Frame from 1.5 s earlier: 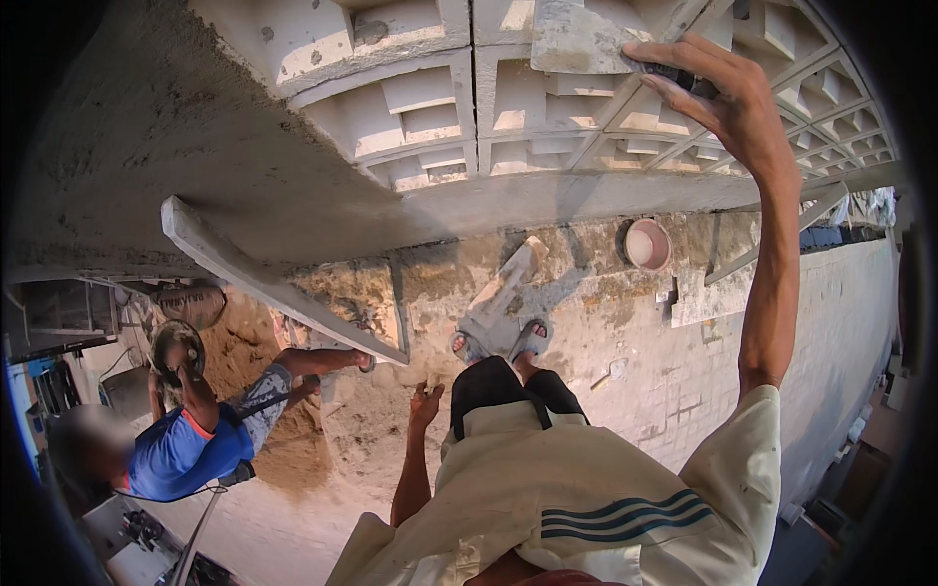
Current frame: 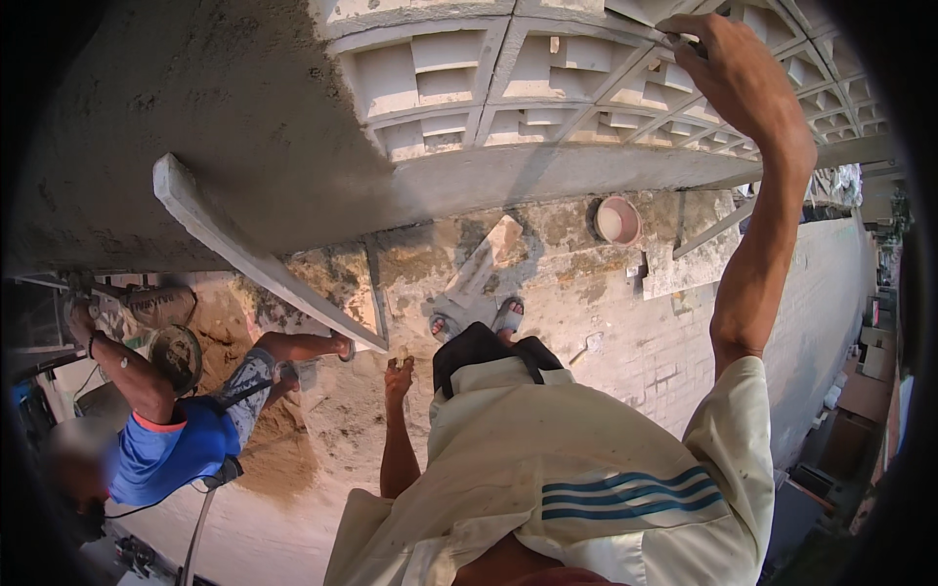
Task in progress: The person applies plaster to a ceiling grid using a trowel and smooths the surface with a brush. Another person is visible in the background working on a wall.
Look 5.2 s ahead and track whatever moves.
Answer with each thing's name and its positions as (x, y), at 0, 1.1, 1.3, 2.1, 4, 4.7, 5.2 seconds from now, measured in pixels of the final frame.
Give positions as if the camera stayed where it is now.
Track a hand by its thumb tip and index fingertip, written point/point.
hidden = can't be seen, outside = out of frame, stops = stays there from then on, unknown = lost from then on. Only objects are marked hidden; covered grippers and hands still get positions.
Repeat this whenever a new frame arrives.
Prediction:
metal scraper trowel with black handle: (657, 31) (647, 67) (672, 87) (628, 47) outside outside outside
small brush with red handle: (397, 365) (397, 377) (401, 375) (403, 401) (392, 387) stops
left hand: (411, 358)/(404, 360) (409, 372)/(401, 377) (410, 372)/(403, 375) (413, 402)/(410, 398) (400, 374)/(397, 377) (408, 371)/(402, 373) (409, 371)/(401, 374)
right hand: (685, 43)/(677, 19) (658, 114)/(661, 85) (674, 134)/(682, 101) (607, 83)/(635, 61) (604, 5)/outside (650, 16)/outside (658, 16)/outside

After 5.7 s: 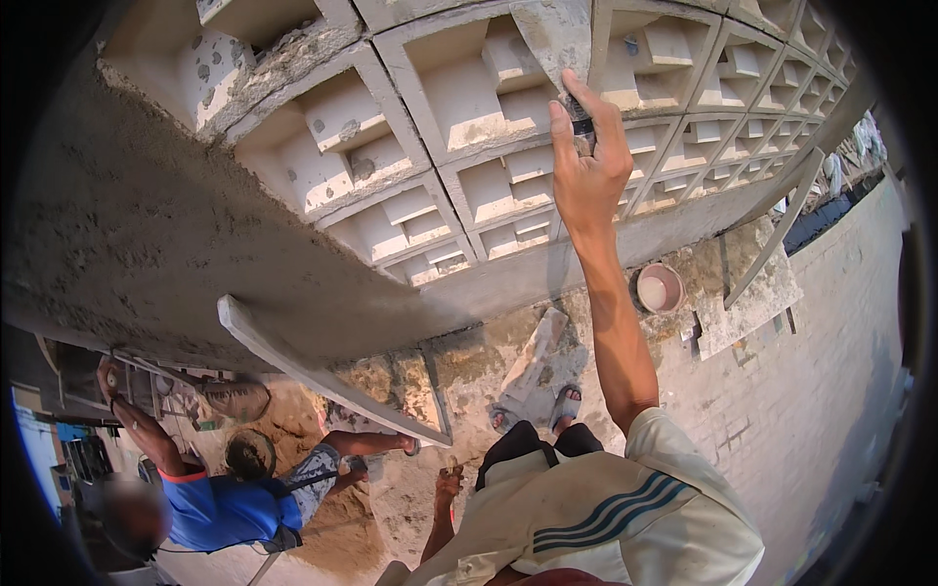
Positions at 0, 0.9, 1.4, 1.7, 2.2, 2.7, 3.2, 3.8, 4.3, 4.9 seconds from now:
metal scraper trowel with black handle: (566, 63) (573, 120) (541, 182) (550, 211) (546, 180) (522, 190) (527, 185) (521, 183) (526, 184) (532, 180)
small brush with red handle: (451, 478) (454, 475) (460, 478) (445, 491) (446, 505) (455, 503) stops
left hand: (461, 462)/(459, 464) (466, 459)/(459, 462) (470, 468)/(462, 472) (444, 478)/(452, 476) (453, 497)/(452, 489) (464, 494)/(461, 492) (455, 490)/(459, 485) (461, 490)/(461, 488) stops
right hand: (556, 109)/(567, 79) (554, 163)/(582, 126) (538, 226)/(550, 196) (536, 245)/(548, 220) (532, 216)/(550, 194) (516, 224)/(529, 199) (519, 219)/(532, 195) (514, 216)/(528, 192) (514, 218)/(530, 196) (522, 214)/(539, 191)

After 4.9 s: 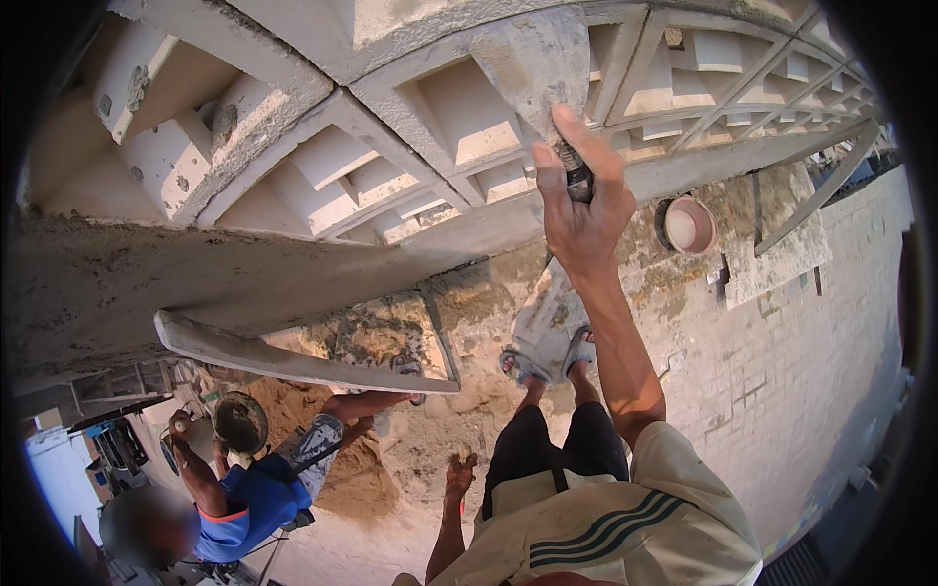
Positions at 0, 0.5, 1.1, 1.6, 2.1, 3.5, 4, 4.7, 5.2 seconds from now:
metal scraper trowel with black handle: (550, 95) (567, 90) (583, 94) (598, 95) (608, 91) (620, 81) (628, 86) (657, 81) (672, 74)
small brush with red handle: (463, 466) (463, 467) (465, 464) (466, 463) (466, 462) (472, 457) (474, 454) stops
left hand: (472, 456)/(469, 451) (472, 459)/(469, 452) (476, 460)/(473, 449) (480, 459)/(476, 448) (479, 452)/(471, 451) (484, 458)/(482, 448) (485, 451)/(479, 448) (492, 460)/(489, 449) (496, 449)/(486, 448)
right hand: (532, 153)/(565, 115) (548, 153)/(577, 117) (567, 150)/(596, 117) (583, 145)/(614, 110) (593, 140)/(625, 106) (610, 136)/(644, 102) (614, 137)/(644, 104) (644, 133)/(674, 109) (653, 123)/(688, 101)

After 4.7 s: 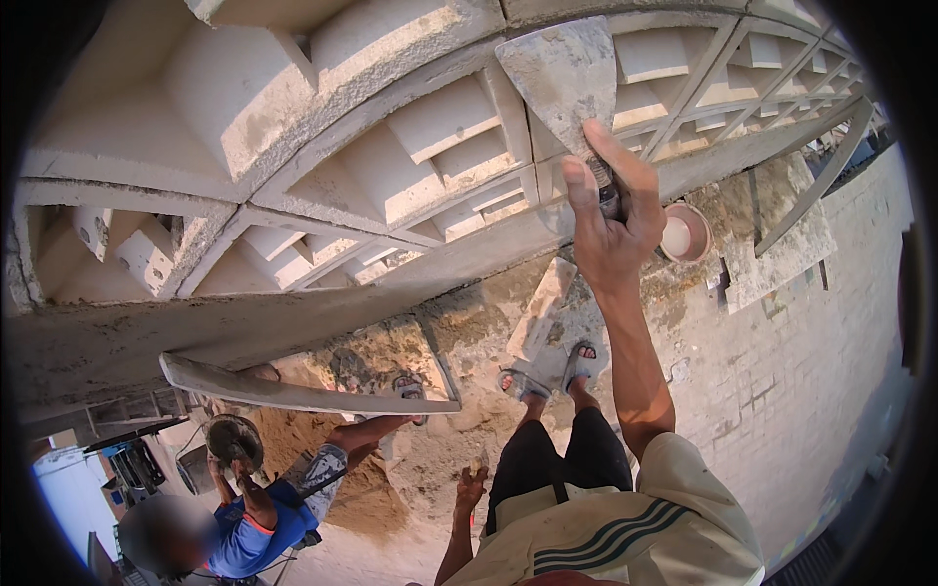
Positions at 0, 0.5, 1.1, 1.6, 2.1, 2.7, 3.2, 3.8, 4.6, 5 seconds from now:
metal scraper trowel with black handle: (575, 108) (592, 96) (611, 104) (623, 96) (648, 87) (663, 82) (678, 82) (695, 75) stops
left hand: (488, 478)/(484, 467) (490, 468)/(481, 467) (491, 465)/(484, 466) (490, 465)/(483, 464) (492, 463)/(488, 463) (499, 463)/(492, 463) stops
right hand: (566, 171)/(595, 138) (576, 157)/(613, 126) (595, 154)/(628, 123) (607, 150)/(637, 116) (633, 138)/(663, 108) (651, 133)/(681, 104) (660, 131)/(690, 103) (681, 121)/(710, 98) stops

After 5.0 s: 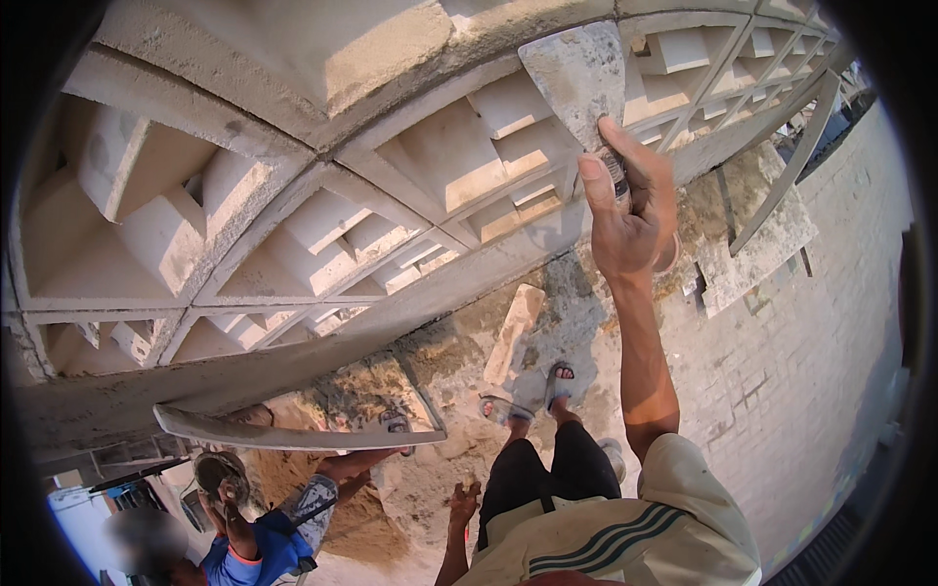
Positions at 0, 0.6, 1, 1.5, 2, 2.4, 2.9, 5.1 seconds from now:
metal scraper trowel with black handle: (589, 107) (569, 122) (510, 151) (489, 166) (476, 171) (484, 162) (463, 171) (397, 246)
small brush with red handle: (465, 491) (466, 483) (463, 480) (447, 471) (437, 470) (437, 471) (443, 470) hidden
left hand: (479, 486)/(472, 483) (485, 487)/(472, 473) (466, 477)/(465, 471) (456, 465)/(448, 456) (444, 462)/(440, 454) (445, 465)/(441, 458) (449, 460)/(450, 454) (444, 459)/(454, 461)
right hand: (579, 161)/(608, 129) (550, 182)/(584, 146) (501, 203)/(532, 163) (474, 217)/(508, 176) (458, 221)/(489, 185) (464, 225)/(492, 188) (450, 238)/(478, 200) (418, 283)/(422, 244)

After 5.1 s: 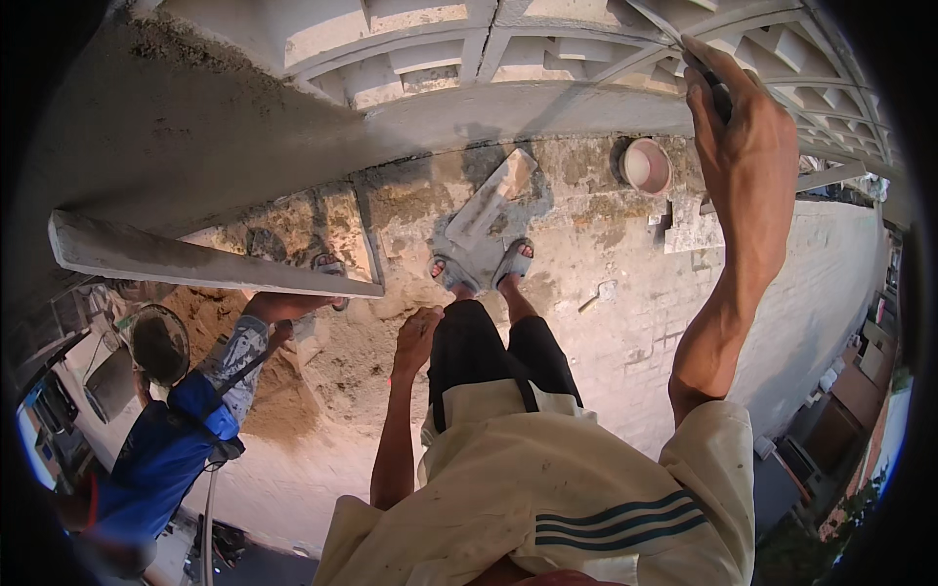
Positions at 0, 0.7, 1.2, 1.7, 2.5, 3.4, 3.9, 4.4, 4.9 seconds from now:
metal scraper trowel with black handle: (679, 40) (737, 55) (593, 105) (554, 79) (599, 79) (533, 127) (575, 91) (576, 107) (505, 128)
small brush with red handle: hidden hidden (399, 365) (412, 369) (417, 375) (419, 374) (416, 374) (413, 373) (424, 376)
left hand: (434, 312)/(437, 317) (420, 317)/(423, 320) (449, 330)/(435, 333) (462, 346)/(447, 345) (463, 350)/(449, 349) (463, 347)/(452, 345) (461, 347)/(451, 345) (456, 349)/(444, 342) (461, 342)/(446, 336)
right hand: (695, 82)/(702, 57) (734, 115)/(746, 73) (572, 139)/(595, 119) (535, 116)/(560, 97) (577, 107)/(608, 94) (531, 161)/(541, 134) (574, 111)/(581, 95) (583, 131)/(590, 116) (512, 154)/(521, 130)

